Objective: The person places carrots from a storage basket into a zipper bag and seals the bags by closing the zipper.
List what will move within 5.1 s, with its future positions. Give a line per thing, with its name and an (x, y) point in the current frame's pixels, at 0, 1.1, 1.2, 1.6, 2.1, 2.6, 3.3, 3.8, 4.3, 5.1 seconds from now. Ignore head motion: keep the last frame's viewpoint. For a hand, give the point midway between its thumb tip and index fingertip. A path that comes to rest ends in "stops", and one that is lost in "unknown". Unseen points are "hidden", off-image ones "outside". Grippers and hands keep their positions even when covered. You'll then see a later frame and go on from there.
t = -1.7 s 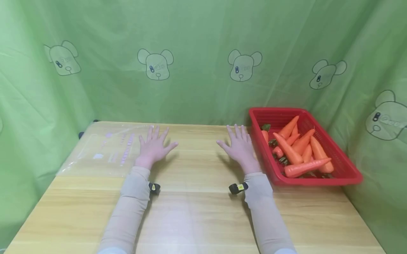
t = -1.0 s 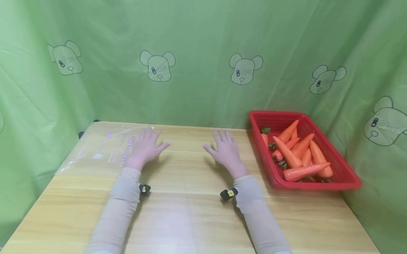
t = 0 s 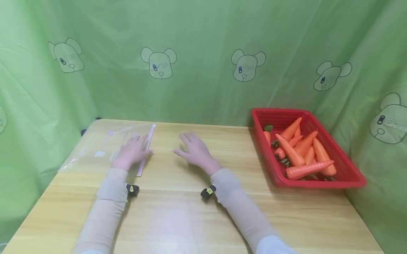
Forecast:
clear plastic zipper bag: (109, 148) (108, 147) (108, 147) (109, 147) (115, 142) (120, 141) (148, 130) (147, 124) (152, 125) (154, 135)
left hand: (161, 142) (155, 141) (154, 140) (154, 136) (156, 131) (158, 129) (154, 123) (159, 116) (160, 118) (171, 125)
right hand: (187, 141) (175, 139) (174, 140) (170, 140) (166, 136) (167, 137) (177, 124) (190, 123) (192, 125) (181, 128)

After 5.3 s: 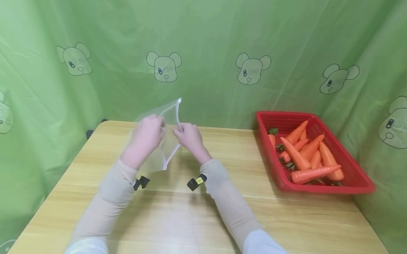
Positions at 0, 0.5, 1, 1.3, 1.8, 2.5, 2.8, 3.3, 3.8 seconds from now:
clear plastic zipper bag: (158, 138) (152, 136) (156, 134) (157, 135) (160, 141) (169, 142) stops
left hand: (173, 127) (155, 117) (164, 112) (158, 113) (178, 118) (194, 121) stops
right hand: (187, 132) (192, 137) (194, 136) (196, 138) (198, 141) (221, 137) (234, 130) (259, 123) (286, 120)

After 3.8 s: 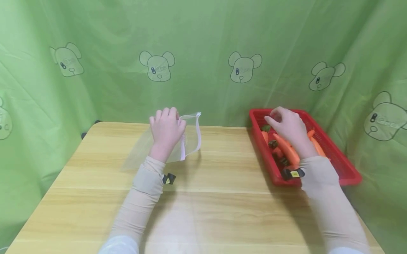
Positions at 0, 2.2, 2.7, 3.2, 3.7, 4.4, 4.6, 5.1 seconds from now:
orange carrot with leafy top: (287, 150) (290, 145) (293, 132) (295, 122) (286, 112) (248, 111) (237, 113) (214, 119)
right hand: (277, 117) (290, 133) (300, 121) (307, 111) (302, 102) (267, 103) (255, 105) (232, 112)

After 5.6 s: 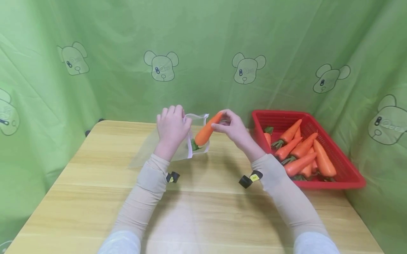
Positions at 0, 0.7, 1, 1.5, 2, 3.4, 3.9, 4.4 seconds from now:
orange carrot with leafy top: (208, 130) (182, 146) stops
right hand: (224, 121) (229, 123) (247, 117) (277, 113) (297, 113) (313, 139) (315, 137) unknown

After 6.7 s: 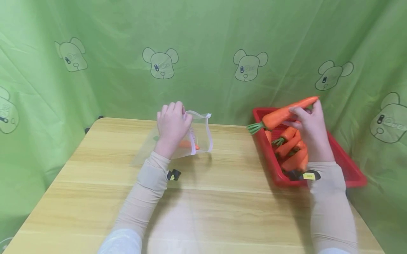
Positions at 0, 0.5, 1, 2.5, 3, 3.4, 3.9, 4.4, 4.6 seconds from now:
orange carrot with leafy top: (183, 144) (184, 144) (185, 143) (183, 148) (181, 152) (176, 152) stops
orange carrot with green stalks: (287, 113) (250, 115) (221, 122) (204, 132) (193, 139) (184, 140) (192, 144) (193, 148) (193, 148)
right hand: (304, 103) (267, 107) (237, 118) (226, 130) (224, 134) (215, 136) (224, 136) (255, 122) (269, 119)

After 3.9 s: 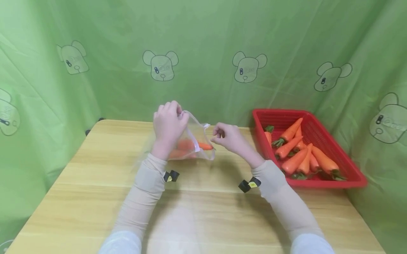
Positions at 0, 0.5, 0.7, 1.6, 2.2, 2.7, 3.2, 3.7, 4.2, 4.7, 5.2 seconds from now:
orange carrot with green stalks: (292, 130) (292, 130) (292, 130) (292, 130) (292, 130) (292, 130) (288, 131) (290, 127) (292, 123) (297, 118) (303, 114)
right hand: (223, 137) (255, 123) (269, 120) (299, 115) (303, 120) (298, 126) (302, 126) (303, 125) (307, 122) (310, 117) (312, 114)

